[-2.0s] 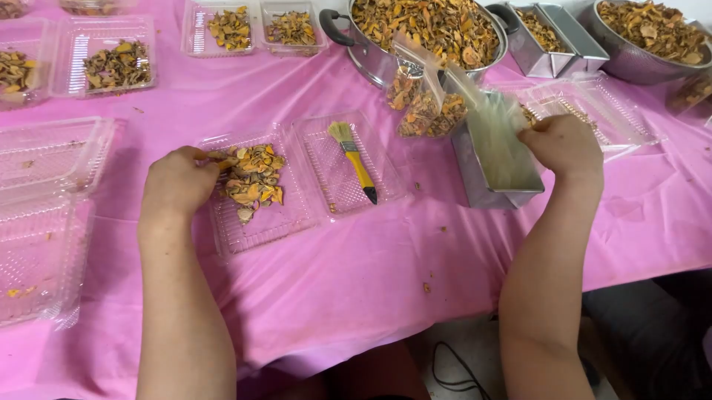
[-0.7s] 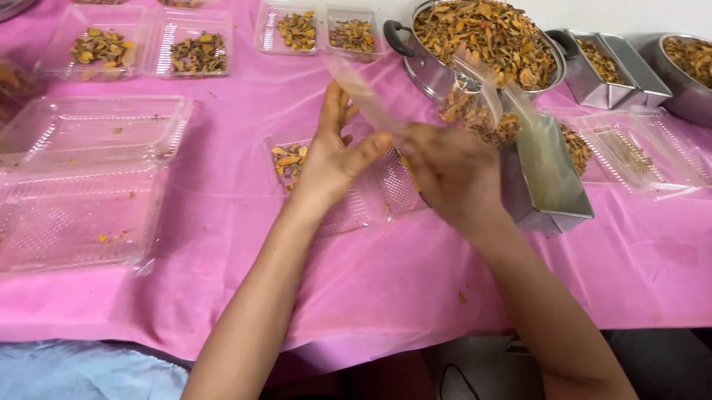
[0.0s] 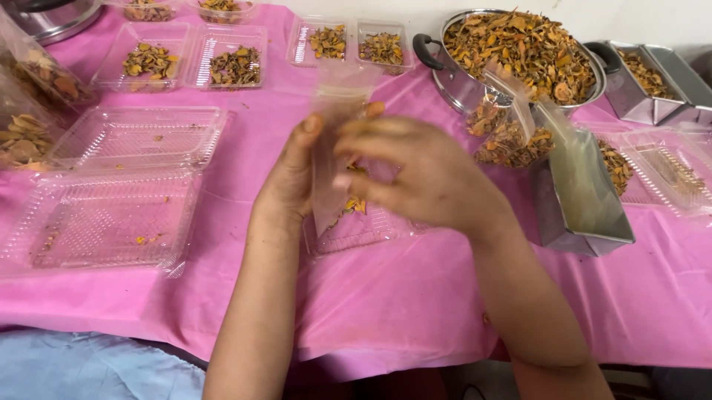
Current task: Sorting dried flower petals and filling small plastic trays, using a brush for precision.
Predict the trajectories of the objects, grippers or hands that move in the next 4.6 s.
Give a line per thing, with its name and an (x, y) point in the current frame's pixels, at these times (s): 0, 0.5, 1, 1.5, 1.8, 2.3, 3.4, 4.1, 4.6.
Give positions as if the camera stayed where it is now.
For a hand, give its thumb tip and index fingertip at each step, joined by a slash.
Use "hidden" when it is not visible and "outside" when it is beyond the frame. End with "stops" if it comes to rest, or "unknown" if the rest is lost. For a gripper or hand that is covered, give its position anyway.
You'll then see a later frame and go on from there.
small clear zip bag: (337, 144) (334, 170) (379, 157) (423, 126) (368, 194) (329, 151) (300, 169) (324, 165) (329, 167)
bunch of dried orange petals: (354, 198) (354, 198) (354, 198) (354, 198) (354, 198) (354, 198) (343, 173) stops
left hand: (314, 120)/(364, 117) (303, 143)/(394, 125) (369, 212)/(414, 140) (352, 184)/(406, 145) (358, 186)/(401, 155) (340, 132)/(354, 116) (330, 200)/(296, 144) (345, 194)/(315, 136) (351, 197)/(320, 139)
right hand: (337, 184)/(331, 161) (374, 135)/(369, 107) (410, 117)/(415, 134) (486, 76)/(481, 102) (376, 169)/(391, 179) (384, 117)/(385, 105) (336, 183)/(331, 160) (345, 143)/(336, 141) (349, 144)/(338, 127)

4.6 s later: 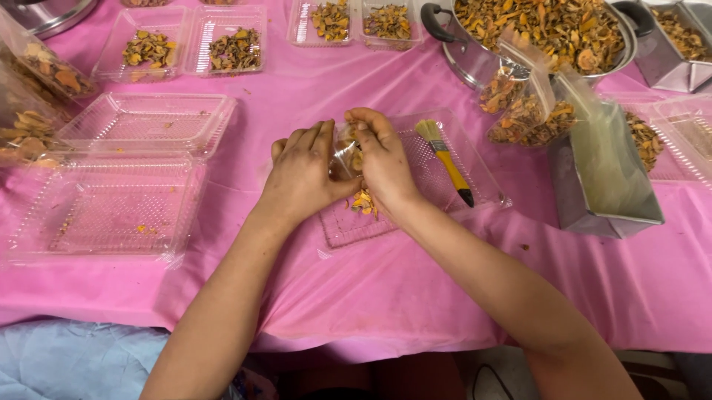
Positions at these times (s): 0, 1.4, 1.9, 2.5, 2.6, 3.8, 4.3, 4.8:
small clear zip bag: (339, 153) (261, 142) (287, 173) (362, 151) (366, 150) (292, 161) (291, 179) (292, 181)
bunch of dried orange petals: (356, 161) (270, 153) (290, 184) (356, 178) (365, 181) (336, 172) (278, 202) (274, 202)
left hand: (363, 183)/(330, 124) (221, 87)/(271, 84) (262, 107)/(338, 107) (325, 193)/(363, 144) (325, 188)/(359, 146) (318, 177)/(292, 124) (340, 171)/(334, 159) (340, 168)/(334, 158)
right hand: (360, 129)/(348, 111) (352, 140)/(342, 111) (317, 167)/(315, 99) (379, 109)/(390, 118) (387, 102)/(398, 111) (338, 199)/(331, 145) (349, 206)/(332, 181) (375, 225)/(331, 202)

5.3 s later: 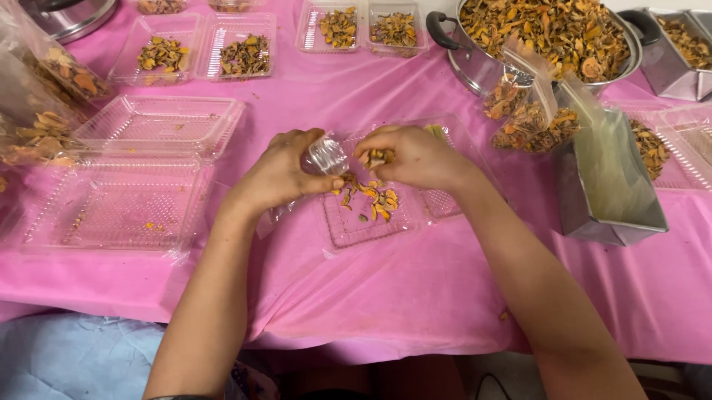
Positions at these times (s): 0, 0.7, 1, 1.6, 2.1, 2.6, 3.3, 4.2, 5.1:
small clear zip bag: (314, 164) (334, 157) (335, 156) (318, 157) (296, 165) (295, 165) (295, 169) (295, 164) (294, 162)
bunch of dried orange petals: hidden hidden hidden (318, 165) (296, 172) (295, 172) (295, 176) (296, 171) (295, 169)
left hand: (341, 188)/(324, 136) (357, 180)/(334, 132) (359, 178)/(333, 129) (322, 133)/(336, 113) (300, 111)/(309, 129) (292, 108)/(314, 134) (301, 112)/(304, 139) (282, 106)/(296, 146) (280, 104)/(306, 137)
right hand: (379, 172)/(353, 151) (349, 140)/(346, 119) (355, 144)/(344, 121) (373, 108)/(359, 93) (324, 180)/(321, 163) (375, 202)/(370, 195) (373, 190)/(366, 192) (395, 231)/(367, 192) (369, 225)/(347, 225)

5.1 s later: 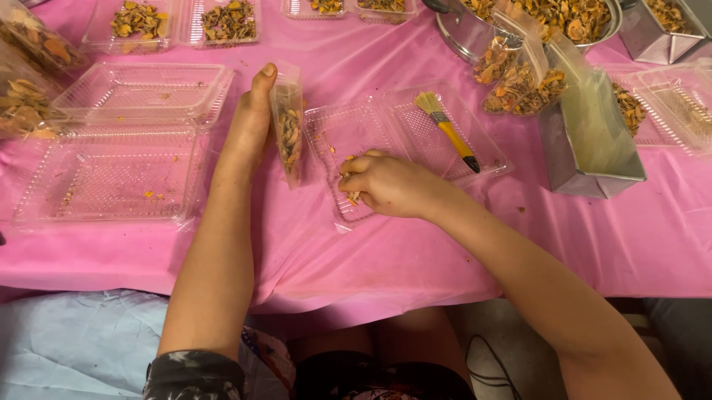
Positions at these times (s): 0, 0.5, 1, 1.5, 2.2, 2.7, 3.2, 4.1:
small clear zip bag: (288, 128) (321, 107) (337, 119) (316, 157) (313, 159) (313, 157) (316, 155) (305, 156)
bunch of dried orange petals: (289, 136) (296, 147) (302, 157) (307, 167) (307, 168) (306, 164) (302, 174) (300, 163)
left hand: (272, 66)/(299, 103) (348, 137)/(313, 62) (366, 149)/(342, 87) (343, 128)/(330, 145) (343, 125)/(328, 150) (337, 122)/(322, 145) (358, 164)/(359, 123) (332, 130)/(333, 141)
right hand: (364, 191)/(342, 193) (380, 123)/(363, 112) (361, 118)/(348, 87) (395, 204)/(371, 174) (356, 217)/(328, 186) (361, 195)/(349, 196) (353, 133)/(337, 114) (390, 187)/(366, 162)

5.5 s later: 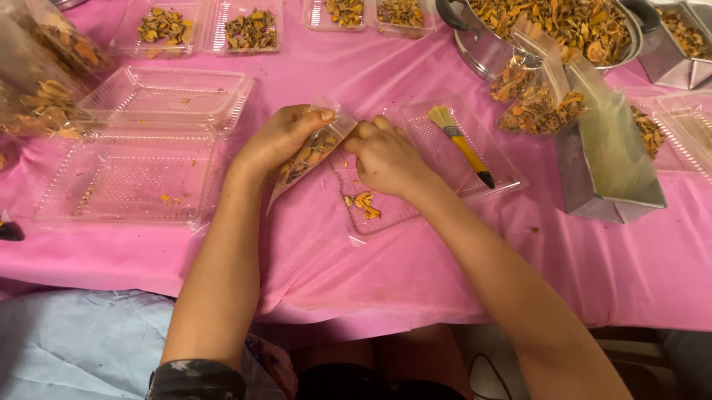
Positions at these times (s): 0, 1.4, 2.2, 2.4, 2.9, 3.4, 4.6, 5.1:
small clear zip bag: (310, 153) (311, 151) (311, 150) (317, 155) (335, 164) (316, 165) stops
bunch of dried orange petals: (306, 159) (307, 155) (308, 154) (310, 163) (326, 174) (314, 170) stops
left hand: (340, 119)/(339, 130) (342, 109)/(332, 125) (341, 109)/(332, 123) (354, 135)/(346, 131) (356, 160)/(374, 133) (331, 127)/(347, 129) (339, 131)/(348, 142) (340, 132)/(350, 140)
right hand: (361, 161)/(351, 156) (382, 216)/(371, 194) (383, 210)/(375, 211) (399, 180)/(387, 177) (380, 143)/(364, 123) (388, 209)/(382, 189) (377, 212)/(377, 206) (399, 195)/(394, 190)

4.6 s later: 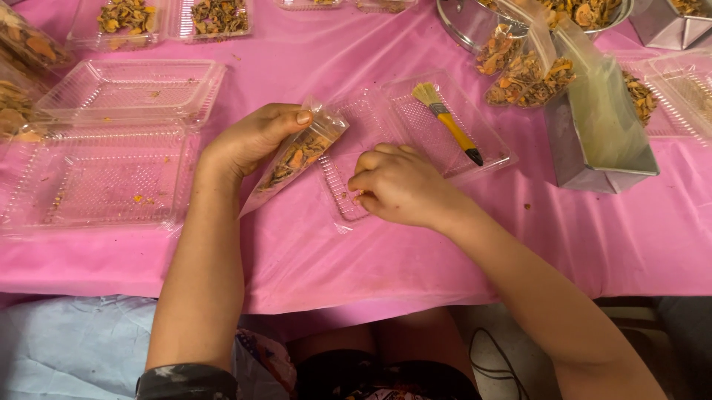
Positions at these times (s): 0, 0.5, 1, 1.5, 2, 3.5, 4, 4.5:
small clear zip bag: (298, 156) (299, 155) (298, 156) (298, 156) (299, 155) hidden hidden (594, 339)
clear plastic clamshell tray: (403, 148) (403, 148) (403, 148) (403, 148) (403, 148) (403, 148) (407, 139) (356, 115)
yellow-handled brush: (449, 123) (449, 123) (449, 123) (449, 123) (449, 123) (449, 123) (454, 117) (411, 111)
bunch of dried orange petals: (296, 160) (296, 159) (298, 160) (297, 160) (298, 160) hidden hidden (581, 344)
left hand: (315, 119)/(328, 130) (316, 120)/(330, 128) (314, 122)/(328, 127) (315, 123)/(328, 129) (317, 124)/(330, 128) (302, 92)/(298, 72) (343, 148)/(311, 138) (264, 106)/(265, 97)
right hand: (362, 202)/(363, 195) (384, 182)/(379, 177) (375, 196)/(374, 198) (364, 197)/(374, 191) (361, 202)/(370, 203) unknown

